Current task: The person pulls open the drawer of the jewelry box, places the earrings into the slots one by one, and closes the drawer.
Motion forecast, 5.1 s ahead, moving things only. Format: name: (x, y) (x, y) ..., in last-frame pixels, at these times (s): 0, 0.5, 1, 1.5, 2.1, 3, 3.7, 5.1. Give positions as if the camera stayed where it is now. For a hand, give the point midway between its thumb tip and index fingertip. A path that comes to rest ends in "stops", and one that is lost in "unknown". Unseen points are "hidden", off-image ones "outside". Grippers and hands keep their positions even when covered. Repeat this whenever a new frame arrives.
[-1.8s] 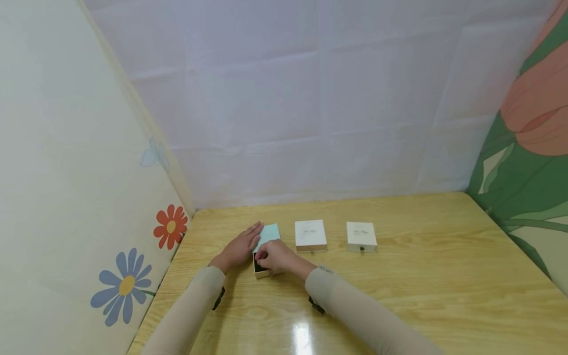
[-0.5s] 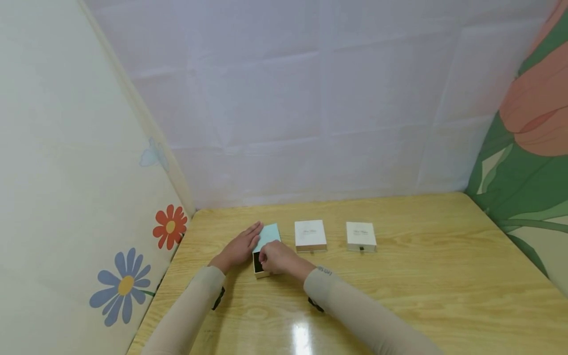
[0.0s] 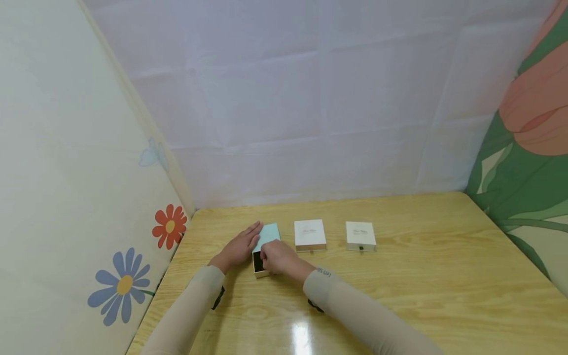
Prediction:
right hand: (268, 264) (268, 265) (268, 266) (268, 266) (269, 267) (263, 266) (269, 284) (272, 284)

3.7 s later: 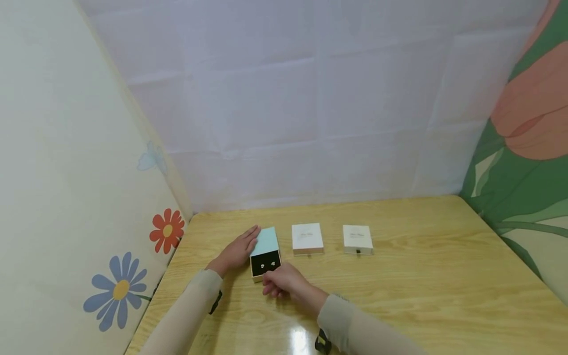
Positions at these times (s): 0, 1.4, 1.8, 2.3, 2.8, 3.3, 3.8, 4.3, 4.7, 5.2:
right hand: (267, 288) (270, 287) (270, 283) (269, 281) (268, 278) (267, 275) stops

